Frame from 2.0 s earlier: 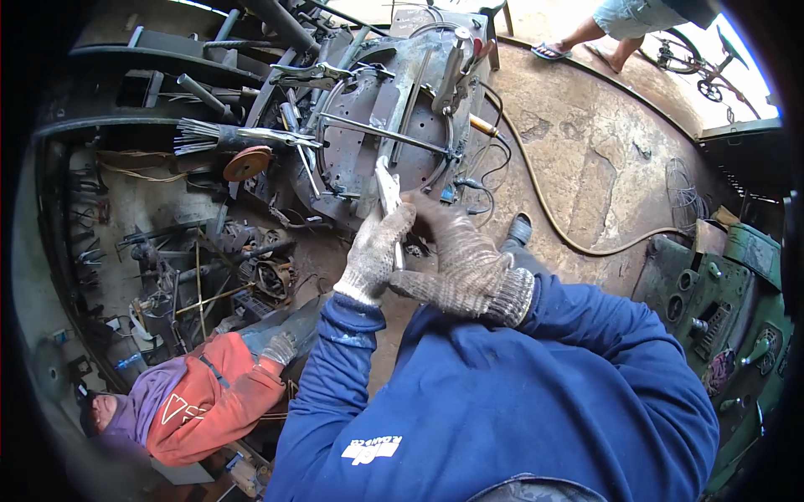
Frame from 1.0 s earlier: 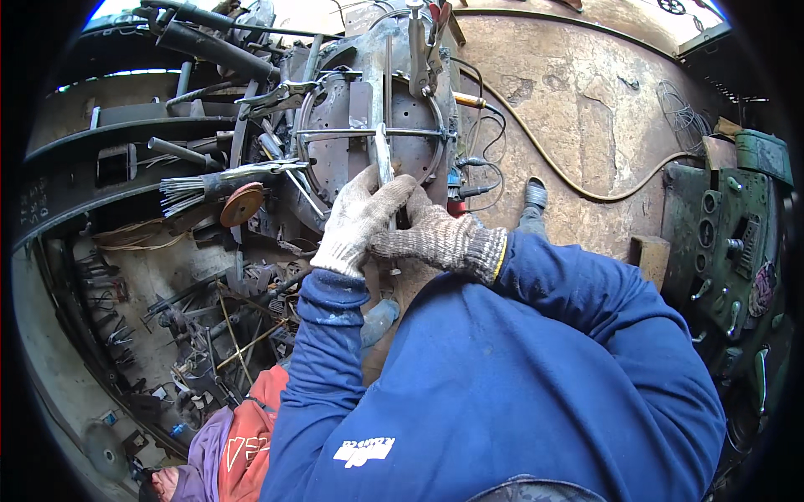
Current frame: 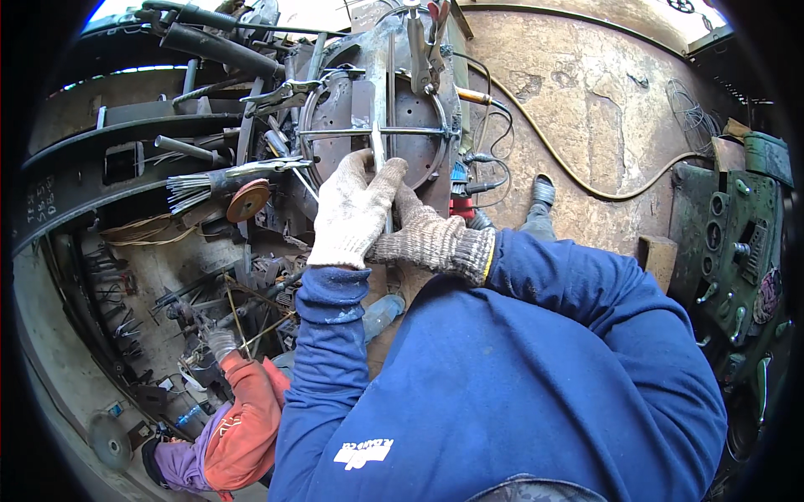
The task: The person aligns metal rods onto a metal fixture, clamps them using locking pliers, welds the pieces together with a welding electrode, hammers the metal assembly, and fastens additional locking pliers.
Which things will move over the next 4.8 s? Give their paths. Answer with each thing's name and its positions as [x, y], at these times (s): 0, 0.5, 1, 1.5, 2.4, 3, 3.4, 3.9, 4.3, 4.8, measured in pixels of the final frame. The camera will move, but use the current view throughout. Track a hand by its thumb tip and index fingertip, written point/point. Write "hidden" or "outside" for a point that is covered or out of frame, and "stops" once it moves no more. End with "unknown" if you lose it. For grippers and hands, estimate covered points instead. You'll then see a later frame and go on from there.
silver locking pliers: [379, 169] [383, 171] [374, 201] [424, 199] [388, 189] [372, 185] [368, 187] [378, 182] [370, 187] [367, 188]
left hand: [395, 163]/[379, 167] [402, 188]/[372, 162] [362, 213]/[372, 182] [405, 190]/[406, 164] [351, 133]/[356, 115] stops
right hand: [360, 257]/[387, 174] [370, 258]/[372, 200] [395, 236]/[389, 219] [412, 209]/[392, 234] [373, 187]/[369, 203] [350, 175]/[345, 197] [350, 184]/[341, 205] [362, 209]/[358, 219] [364, 202]/[355, 215] [357, 209]/[350, 226]

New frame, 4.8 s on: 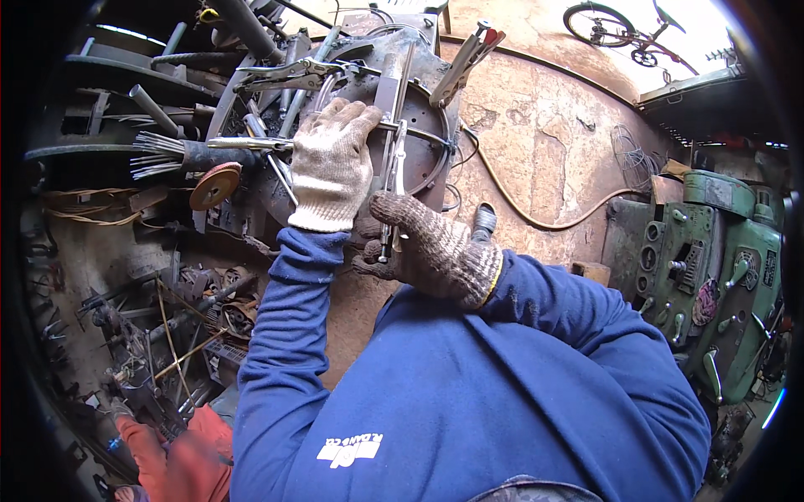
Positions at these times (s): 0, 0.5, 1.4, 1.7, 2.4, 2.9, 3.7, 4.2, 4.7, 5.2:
left hand: [360, 133]/[375, 113] [358, 132]/[375, 114] [370, 238]/[354, 208] [408, 235]/[368, 207] [347, 246]/[344, 220] [341, 211]/[338, 198] [475, 204]/[463, 211] [416, 152]/[412, 158] [420, 135]/[419, 145] [423, 140]/[411, 151]
right hand: [378, 200]/[363, 219] [373, 205]/[363, 214] [360, 247]/[350, 233] [363, 250]/[350, 237] [411, 207]/[397, 207] [552, 273]/[555, 275] [562, 137]/[563, 142] [556, 159]/[557, 163] [561, 169]/[561, 173] [535, 122]/[538, 127]

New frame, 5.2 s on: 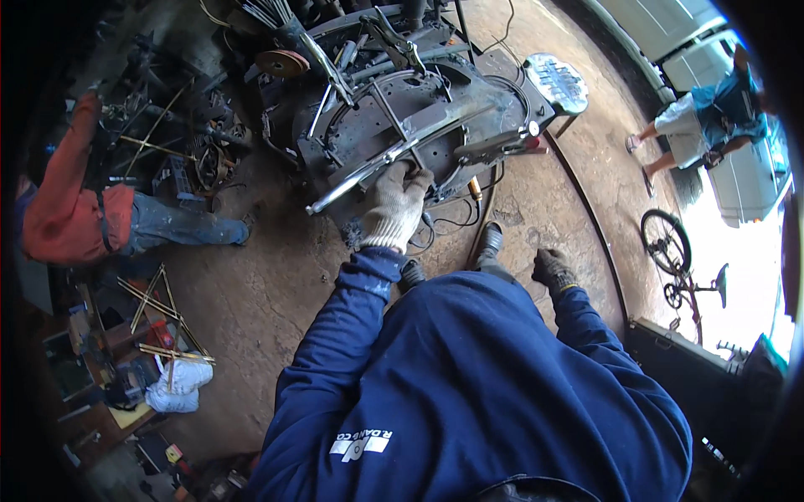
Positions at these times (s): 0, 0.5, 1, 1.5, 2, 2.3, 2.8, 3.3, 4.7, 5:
metal-handled ball-peen hammer: hidden hidden hidden hidden [442, 50] [448, 47] [573, 26] [622, 189] [460, 195] [460, 223]
left hand: [439, 169]/[426, 168] [429, 176]/[416, 187] [428, 173]/[417, 191] [430, 172]/[419, 189] [426, 171]/[416, 191] [427, 172]/[417, 193] [428, 173]/[417, 187] [425, 188]/[423, 183] [421, 180]/[426, 171] [419, 181]/[426, 172]
right hand: [542, 253]/[541, 258] [489, 49]/[488, 34] [417, 48]/[420, 38] [420, 37]/[424, 30] [453, 59]/[457, 53] [470, 62]/[472, 53] [596, 78]/[580, 67] [591, 216]/[583, 187] [472, 228]/[474, 211] [473, 241]/[470, 223]

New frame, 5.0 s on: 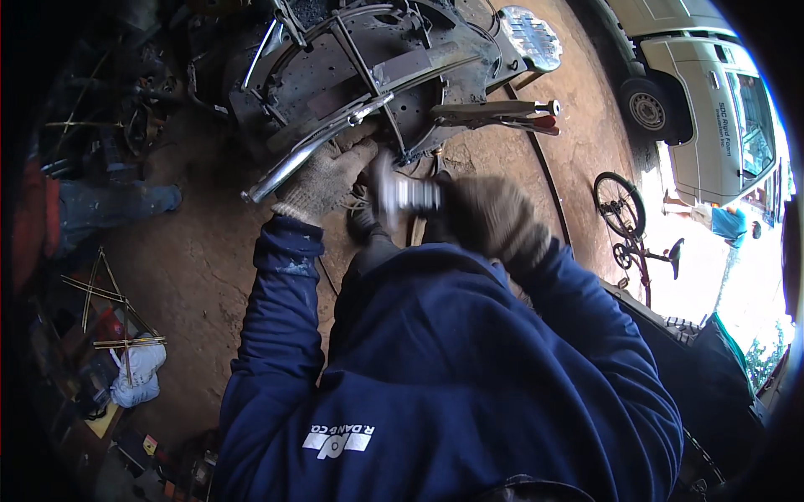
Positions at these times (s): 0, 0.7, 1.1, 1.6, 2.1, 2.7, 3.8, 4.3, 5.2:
metal-handled ball-peen hammer: [421, 196] [422, 161] [427, 179] [451, 198] [425, 198] [411, 183] [411, 186] [435, 198] [423, 232]
left hand: [370, 144]/[377, 131] [375, 145]/[384, 132] [374, 141]/[378, 132] [409, 137]/[392, 140] [370, 141]/[376, 128] [371, 141]/[376, 130] [376, 138]/[380, 126] [398, 136]/[382, 143] [387, 149]/[381, 138]
right hand: [437, 218]/[431, 195] [434, 204]/[434, 186] [436, 200]/[438, 182] [457, 219]/[455, 210] [435, 219]/[429, 194] [422, 209]/[425, 186] [425, 198]/[434, 179] [439, 221]/[438, 205] [437, 248]/[434, 231]

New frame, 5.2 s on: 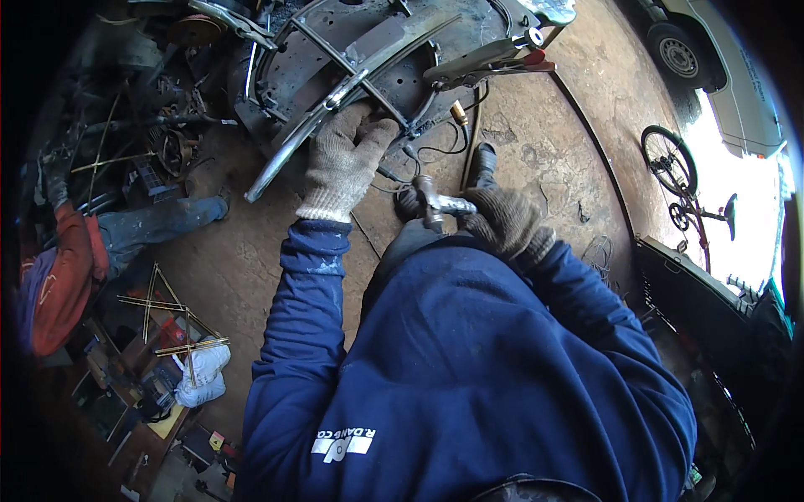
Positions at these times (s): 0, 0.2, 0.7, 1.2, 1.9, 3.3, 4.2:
metal-handled ball-peen hammer: [450, 205] [488, 198] [554, 187] [502, 163] [449, 127] [520, 177] [426, 134]
left hand: [391, 125]/[386, 116] [401, 120]/[386, 119] [393, 111]/[370, 128] [375, 120]/[366, 101] [384, 129]/[373, 110] [364, 110]/[359, 106] [382, 111]/[387, 96]
right hand: [465, 220]/[463, 202] [494, 217]/[491, 201] [553, 205]/[553, 202] [505, 181]/[482, 169] [460, 150]/[433, 153] [523, 189]/[506, 193] [454, 162]/[447, 122]

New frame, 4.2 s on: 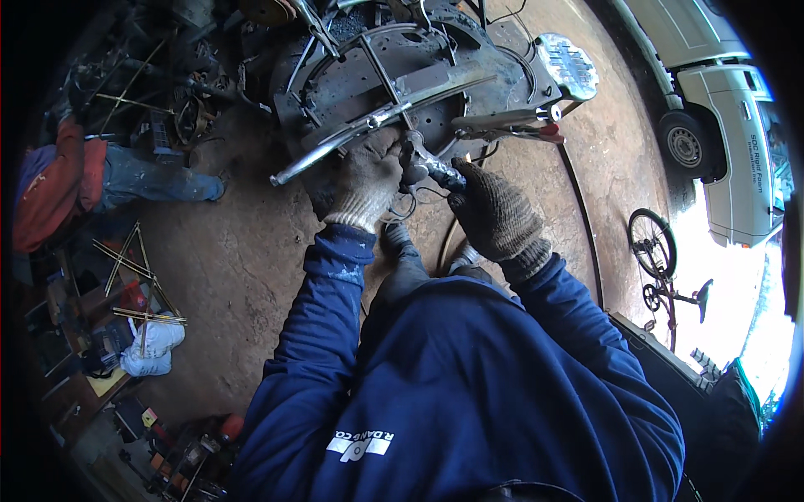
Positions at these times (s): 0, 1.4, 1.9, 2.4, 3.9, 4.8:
metal-handled ball-peen hammer: [438, 172] [519, 203] [494, 36] [437, 32] [472, 47] [472, 47]
red-handled locking pliers: [507, 125] [507, 125] [507, 125] [507, 125] [510, 132] [580, 121]
left hand: [403, 142]/[411, 130] [404, 149]/[396, 155] [387, 142]/[376, 159] [393, 140]/[383, 161] [537, 122]/[512, 99] [601, 142]/[596, 99]
right hand: [455, 203]/[457, 166] [529, 208]/[523, 192] [510, 61]/[511, 52] [435, 36]/[436, 34] [523, 163]/[486, 149] [551, 147]/[539, 140]

